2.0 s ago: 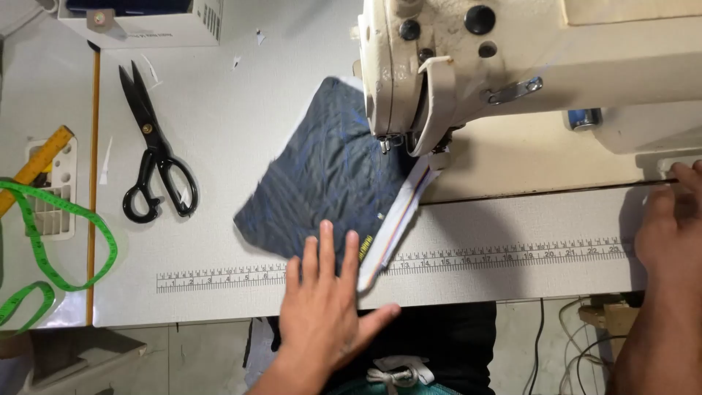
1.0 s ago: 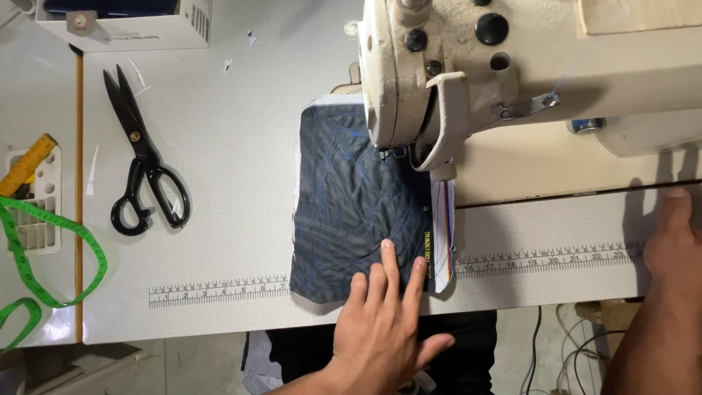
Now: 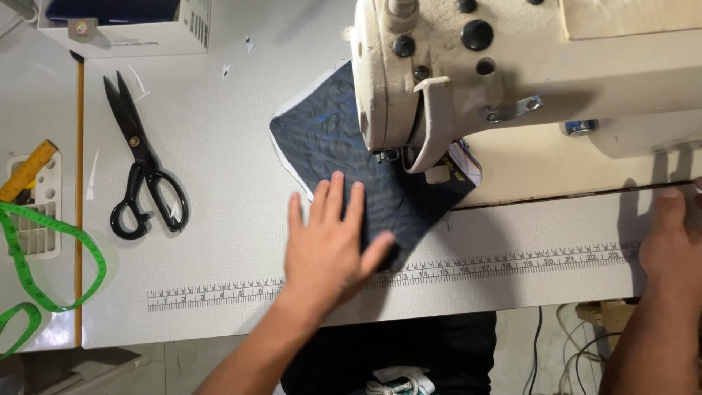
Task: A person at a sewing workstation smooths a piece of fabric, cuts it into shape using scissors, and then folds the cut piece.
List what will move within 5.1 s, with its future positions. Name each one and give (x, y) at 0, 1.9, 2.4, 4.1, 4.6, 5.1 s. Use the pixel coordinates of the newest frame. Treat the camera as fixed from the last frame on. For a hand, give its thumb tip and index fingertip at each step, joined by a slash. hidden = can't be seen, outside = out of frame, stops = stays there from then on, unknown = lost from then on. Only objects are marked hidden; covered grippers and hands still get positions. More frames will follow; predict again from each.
dark blue fabric piece with striped white edge: (371, 170) (349, 212) (354, 210) (323, 158) (332, 201) (365, 234)
left hand: (393, 234)/(358, 183) (410, 342)/(376, 280) (402, 327)/(388, 285) (324, 191)/(285, 142) (366, 313)/(321, 248) (383, 334)/(363, 291)

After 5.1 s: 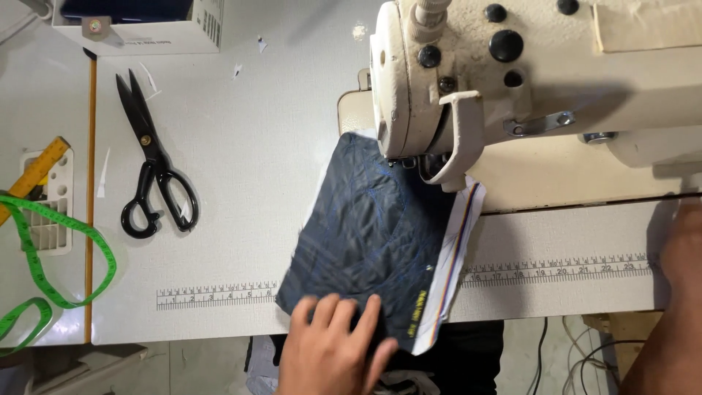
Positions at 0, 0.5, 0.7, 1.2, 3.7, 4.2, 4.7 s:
dark blue fabric piece with striped white edge: (378, 239) (395, 205) (389, 194) (386, 173) (358, 189) (368, 164) (392, 215)
left hand: (395, 341)/(375, 297) (422, 277)/(424, 232) (408, 267)/(399, 210) (429, 256)/(390, 191) (414, 304)/(396, 256) (358, 198)/(350, 122) (413, 276)/(361, 207)
right hand: (685, 220)/(695, 196) outside (694, 194)/(667, 198) (701, 192)/(688, 190) (679, 179)/outside unknown

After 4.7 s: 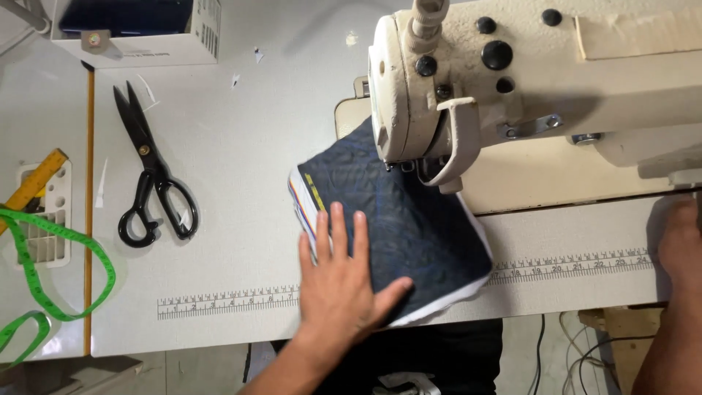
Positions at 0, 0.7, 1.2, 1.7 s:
dark blue fabric piece with striped white edge: (389, 219) (395, 190) (373, 141) (342, 170)
left hand: (412, 278)/(358, 212) (419, 256)/(363, 192) (364, 176)/(333, 125) (388, 296)/(347, 231)
right hand: (674, 224)/(683, 196) (696, 187)/(685, 201) (679, 187)/outside (671, 223)/(678, 196)

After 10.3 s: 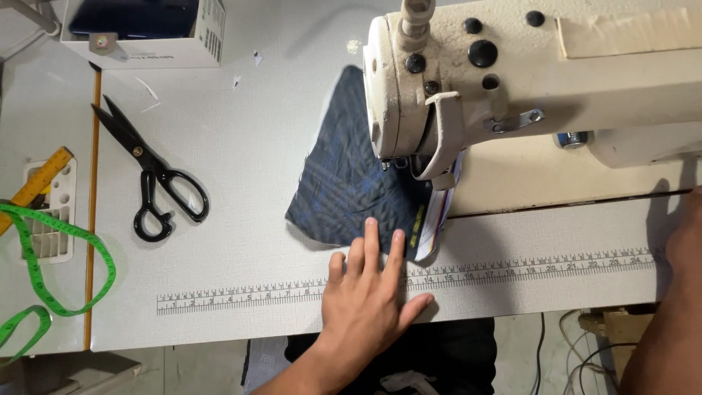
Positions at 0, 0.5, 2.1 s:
dark blue fabric piece with striped white edge: (367, 176) (380, 176) (354, 217)
left hand: (429, 297)/(396, 232) (366, 212)/(338, 166) (350, 220)/(327, 158)
right hand: (667, 177)/(684, 189) (681, 222)/(686, 204) (669, 194)/(685, 213)

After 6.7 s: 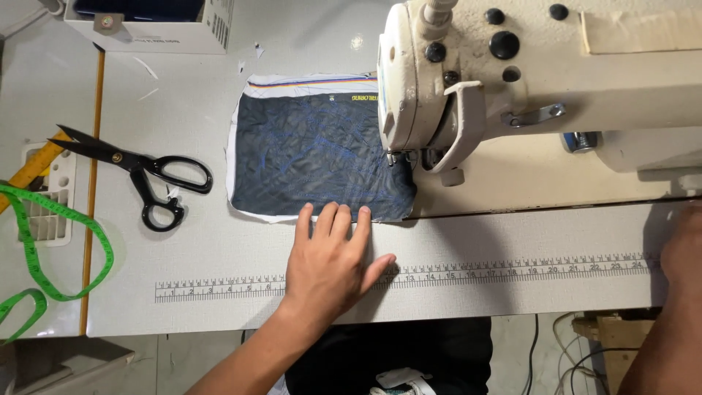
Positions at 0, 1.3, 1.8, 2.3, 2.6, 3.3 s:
dark blue fabric piece with striped white edge: (320, 148) (304, 168) (311, 193) (276, 214) (272, 221) (270, 222)
black tailor's scissors: (134, 165) (134, 165) (134, 165) (134, 165) (134, 165) (119, 163)
left hand: (394, 258)/(364, 210) (357, 228)/(320, 172) (365, 236)/(336, 190) (339, 209)/(317, 158) (329, 219)/(307, 167) (125, 160)/(105, 123)
right hand: (682, 226)/(690, 199) (684, 198)/(672, 209) (684, 200)/(684, 192) (663, 199)/(654, 188) (593, 142)/(592, 133) (527, 258)/(517, 252)

